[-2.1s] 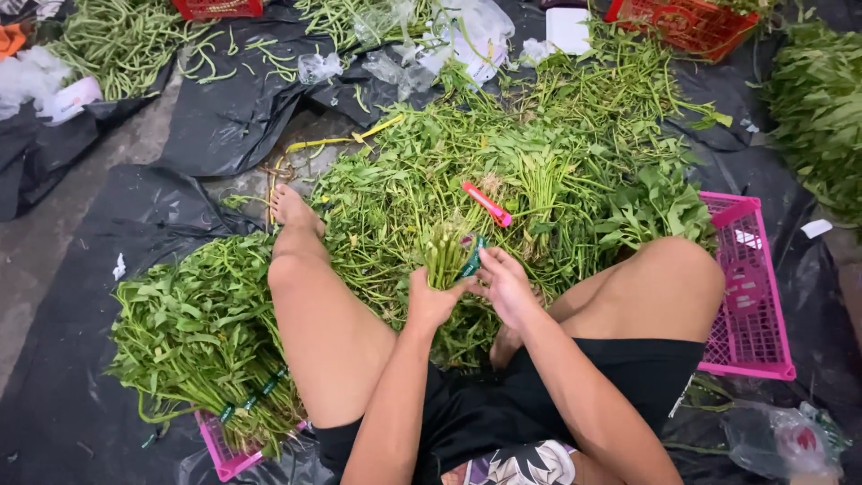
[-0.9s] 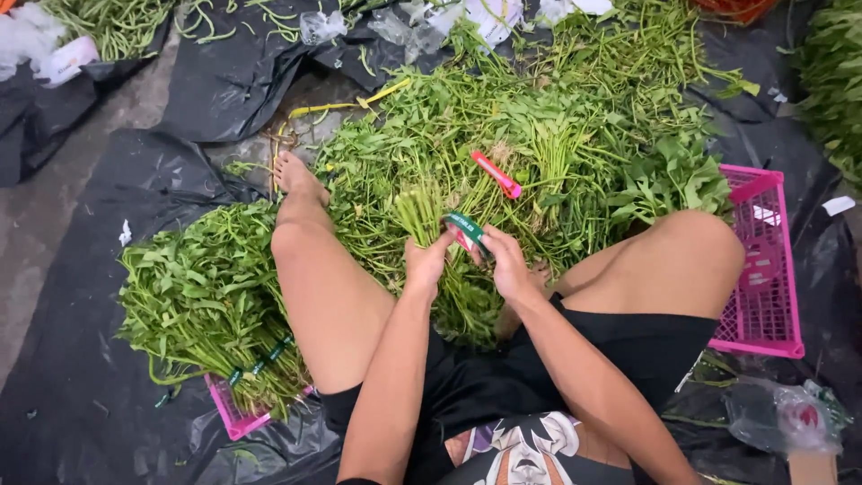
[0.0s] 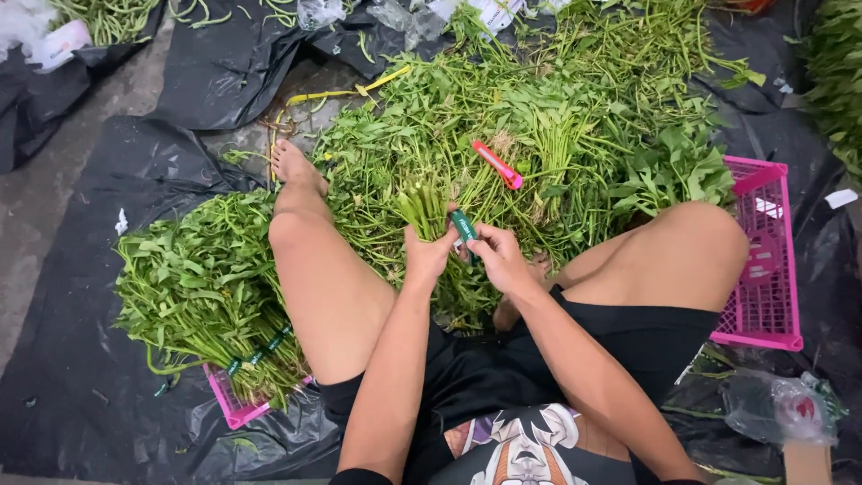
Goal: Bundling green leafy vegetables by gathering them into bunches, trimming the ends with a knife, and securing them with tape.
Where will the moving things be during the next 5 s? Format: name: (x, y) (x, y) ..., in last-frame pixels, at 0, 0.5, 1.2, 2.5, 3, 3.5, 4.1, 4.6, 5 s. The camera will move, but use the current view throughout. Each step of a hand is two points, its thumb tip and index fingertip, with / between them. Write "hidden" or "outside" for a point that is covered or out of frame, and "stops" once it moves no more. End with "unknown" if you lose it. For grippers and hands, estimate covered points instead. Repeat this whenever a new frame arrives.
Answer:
green tape roll: (463, 232) (463, 223) (459, 227) (460, 222) (464, 224) (464, 223) (461, 221) (484, 222) (459, 214)
left hand: (461, 228)/(453, 207) (461, 225)/(443, 214) (446, 202)/(420, 223) (449, 205)/(425, 218) (467, 224)/(455, 217) (473, 223)/(454, 215) (487, 216)/(437, 207) (477, 221)/(439, 216) (456, 219)/(447, 225)
right hand: (461, 242)/(467, 255) (462, 243)/(464, 250) (456, 255)/(460, 256) (456, 259)/(456, 252) (460, 253)/(455, 251) (455, 247)/(456, 248) (479, 225)/(477, 219) (493, 217)/(488, 215) (473, 228)/(463, 223)

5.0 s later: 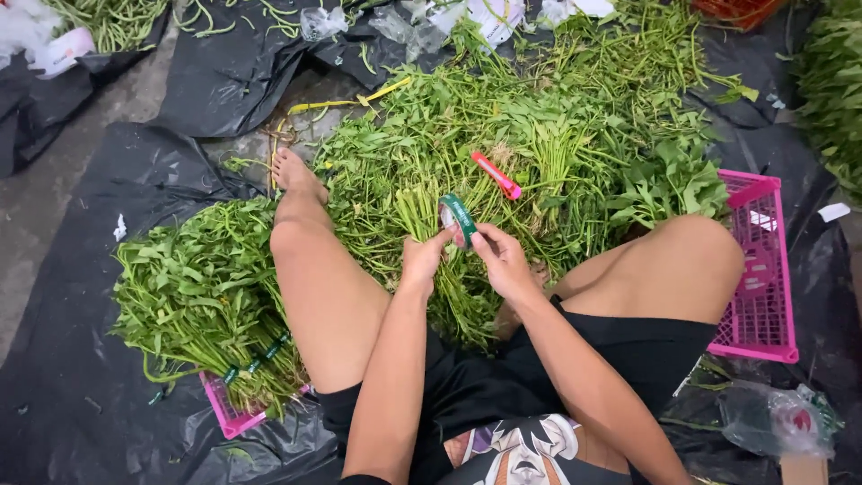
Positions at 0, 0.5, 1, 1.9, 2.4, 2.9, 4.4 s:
green tape roll: (457, 222) (461, 243) (458, 244) (478, 235) (492, 228) (489, 231) (484, 219)
left hand: (454, 227)/(446, 233) (447, 231)/(433, 227) (450, 238)/(447, 221) (446, 230)/(425, 229) (463, 239)/(455, 227) (454, 252)/(446, 236) (441, 214)/(450, 235)
right hand: (470, 236)/(461, 231) (475, 243)/(459, 250) (466, 254)/(466, 265) (478, 240)/(482, 226) (472, 239)/(492, 221) (464, 250)/(481, 225) (485, 223)/(478, 236)

